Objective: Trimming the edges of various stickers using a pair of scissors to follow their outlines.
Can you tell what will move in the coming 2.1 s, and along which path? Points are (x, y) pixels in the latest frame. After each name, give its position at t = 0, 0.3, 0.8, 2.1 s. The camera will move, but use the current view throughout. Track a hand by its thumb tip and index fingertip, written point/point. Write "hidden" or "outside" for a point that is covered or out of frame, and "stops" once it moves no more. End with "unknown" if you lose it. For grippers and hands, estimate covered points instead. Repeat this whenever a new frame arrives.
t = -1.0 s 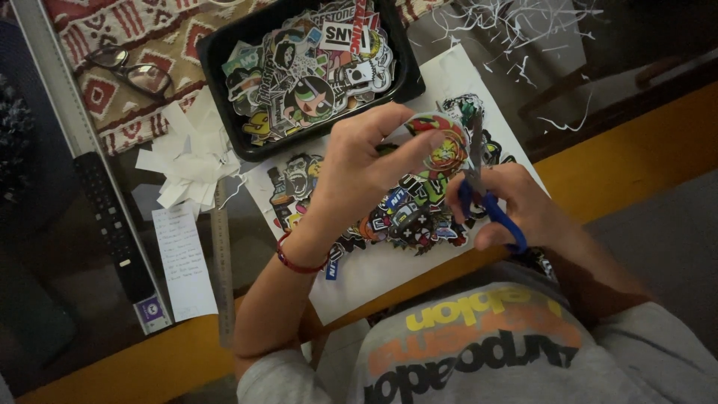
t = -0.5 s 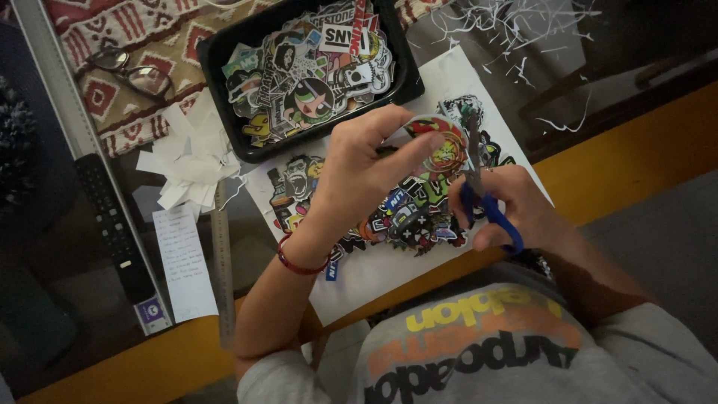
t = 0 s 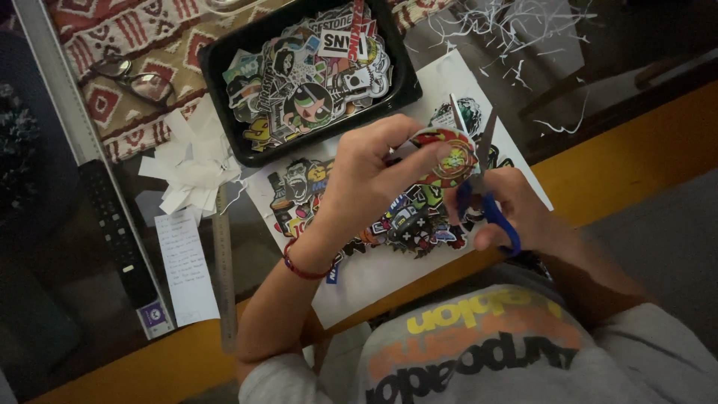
blue-handled scissors: (480, 191) (480, 190) (476, 187) (478, 176)
red, green and yellow sticker: (445, 156) (444, 156) (437, 154) (450, 138)
left hand: (444, 153)/(438, 149) (444, 152)/(441, 147) (437, 151)/(434, 143) (431, 141)/(433, 161)
right hand: (469, 257)/(448, 211) (474, 255)/(449, 212) (467, 253)/(456, 219) (456, 238)/(445, 198)

